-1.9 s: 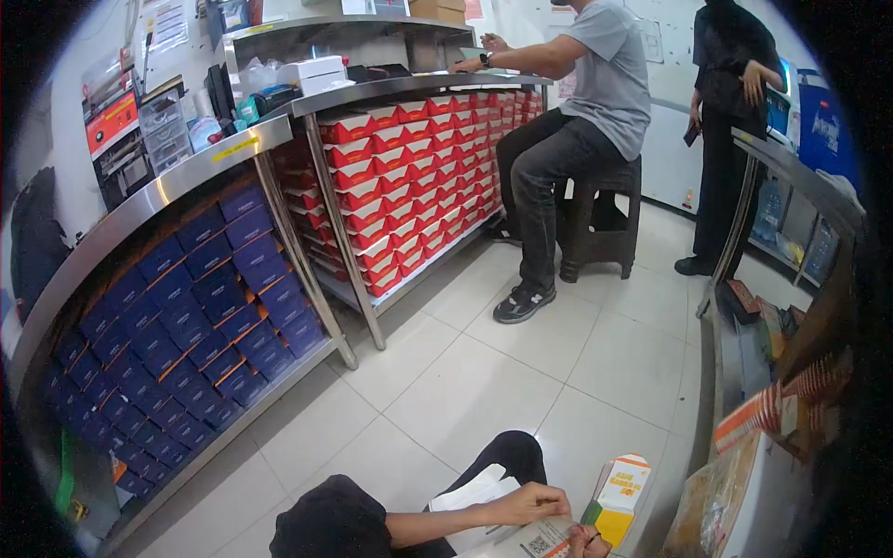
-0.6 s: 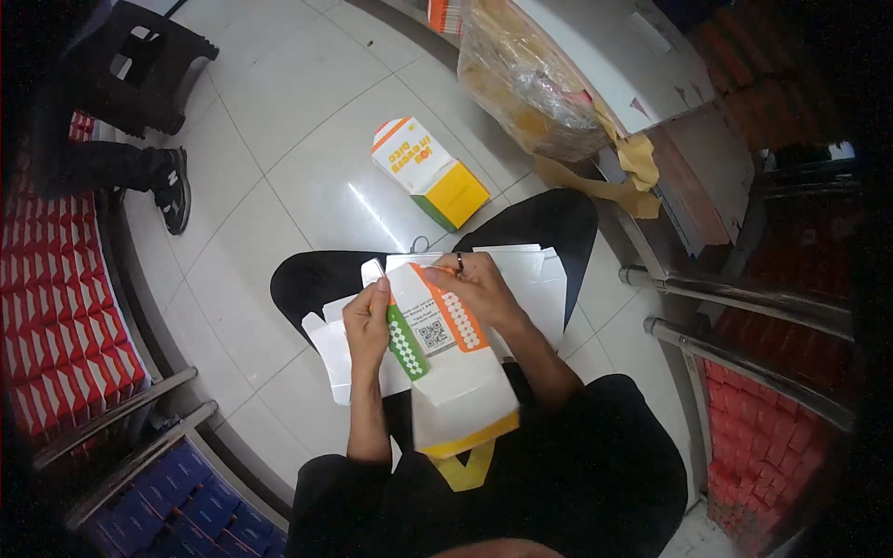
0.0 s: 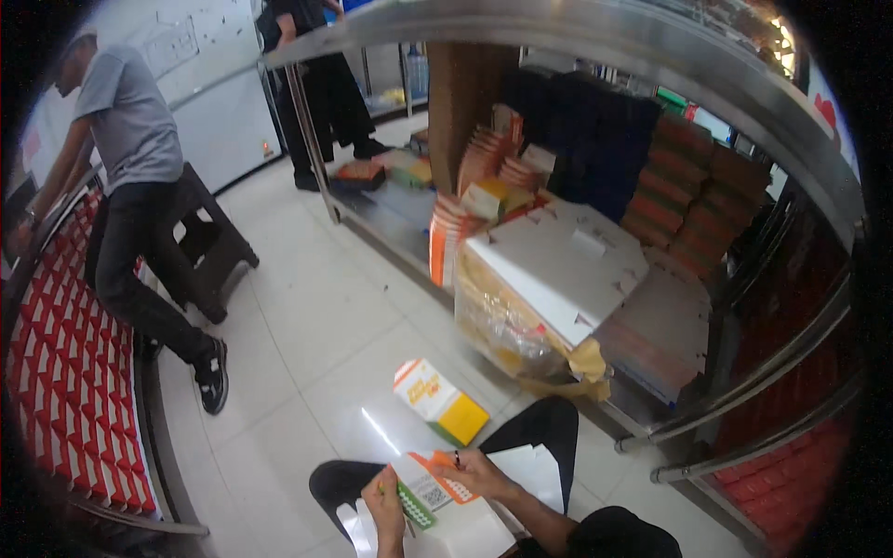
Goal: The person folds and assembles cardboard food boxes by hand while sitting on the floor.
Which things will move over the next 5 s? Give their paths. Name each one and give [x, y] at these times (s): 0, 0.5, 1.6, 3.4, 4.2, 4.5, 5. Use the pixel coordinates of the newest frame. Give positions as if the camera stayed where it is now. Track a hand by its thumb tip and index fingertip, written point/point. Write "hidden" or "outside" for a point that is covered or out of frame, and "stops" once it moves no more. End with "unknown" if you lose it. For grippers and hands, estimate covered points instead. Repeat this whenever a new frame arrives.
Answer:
yellow, green and white food box: [449, 513] [409, 476] [421, 501] [461, 536] [421, 432] [434, 387] [432, 398]
left hand: [389, 470]/[407, 472] [352, 477]/[366, 473] [365, 449]/[378, 440] [402, 428]/[413, 416] [272, 507]/[278, 471] [303, 503]/[313, 484] [328, 487]/[334, 472]
right hand: [436, 470]/[431, 472] [460, 453]/[437, 449] [459, 501]/[417, 481] [453, 516]/[430, 520] [452, 454]/[462, 407] [436, 422]/[447, 382] [441, 440]/[442, 394]

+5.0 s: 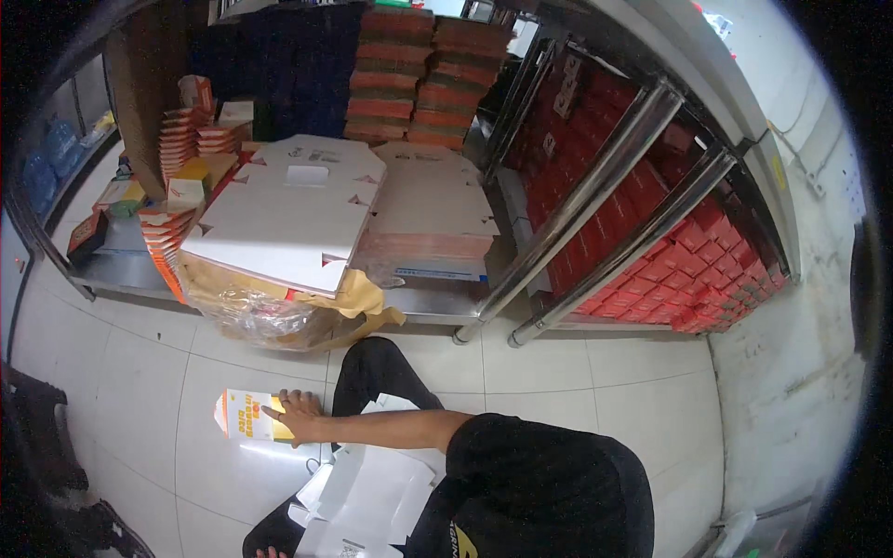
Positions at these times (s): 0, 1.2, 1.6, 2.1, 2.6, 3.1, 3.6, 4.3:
stack of large white and red cardboard sheets: [289, 209] [289, 209] [289, 209] [289, 209] [289, 209] [289, 209] [284, 197] [292, 112]
left hand: outside/[257, 555] outside outside outside outside outside stops
right hand: [301, 444]/[266, 404] [362, 403]/[349, 387] [511, 468]/[516, 424] [513, 470]/[514, 421] [513, 468]/[512, 420] [526, 425]/[526, 405] [327, 275]/[311, 232] [351, 103]/[358, 100]

